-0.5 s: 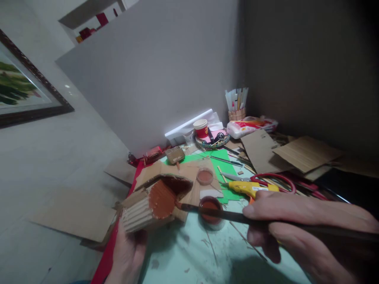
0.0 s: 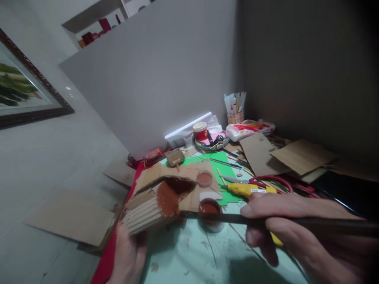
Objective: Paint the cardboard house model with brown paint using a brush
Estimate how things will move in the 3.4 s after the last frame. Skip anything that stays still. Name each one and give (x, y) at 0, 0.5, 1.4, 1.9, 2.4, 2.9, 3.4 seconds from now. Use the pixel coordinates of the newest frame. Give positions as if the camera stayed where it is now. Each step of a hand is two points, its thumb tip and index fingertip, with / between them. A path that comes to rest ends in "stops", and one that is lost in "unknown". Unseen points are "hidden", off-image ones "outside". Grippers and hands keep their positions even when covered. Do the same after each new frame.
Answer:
cardboard house model: (156, 205) (157, 207) (170, 230) (178, 238) (175, 233) (171, 230) (167, 224)
long brown paintbrush: (280, 209) (285, 194) (300, 194) (295, 196) (303, 192) (304, 193) (307, 201)
left hand: (136, 208)/(132, 193) (142, 208)/(134, 194) (146, 219)/(144, 207) (153, 221)/(152, 211) (153, 218)/(151, 207) (149, 217)/(147, 206) (143, 214)/(143, 202)

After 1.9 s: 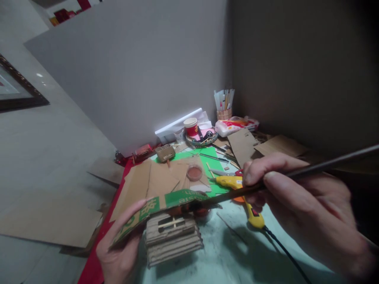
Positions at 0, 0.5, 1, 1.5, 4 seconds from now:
cardboard house model: (168, 230) (165, 226) (161, 223) (156, 218) (153, 231)
long brown paintbrush: (274, 181) (280, 177) (281, 178) (284, 184) (251, 194)
left hand: (142, 216)/(141, 206) (142, 213)/(140, 202) (138, 212)/(136, 201) (132, 209)/(132, 198) (130, 218)/(127, 204)
right hand: (263, 173)/(253, 186) (254, 170)/(250, 188) (266, 164)/(263, 183) (272, 169)/(278, 169) (264, 191)/(267, 190)

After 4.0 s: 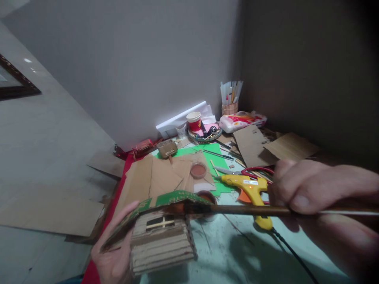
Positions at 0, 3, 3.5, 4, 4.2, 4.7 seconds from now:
cardboard house model: (159, 234) hidden hidden hidden (154, 224) (175, 240)
long brown paintbrush: (281, 211) (251, 168) (250, 169) (303, 144) (333, 149) (304, 187)
right hand: (305, 212)/(301, 207) (235, 166)/(240, 179) (236, 161)/(243, 176) (297, 125)/(298, 139) (360, 116)/(361, 139) (311, 163)/(293, 177)

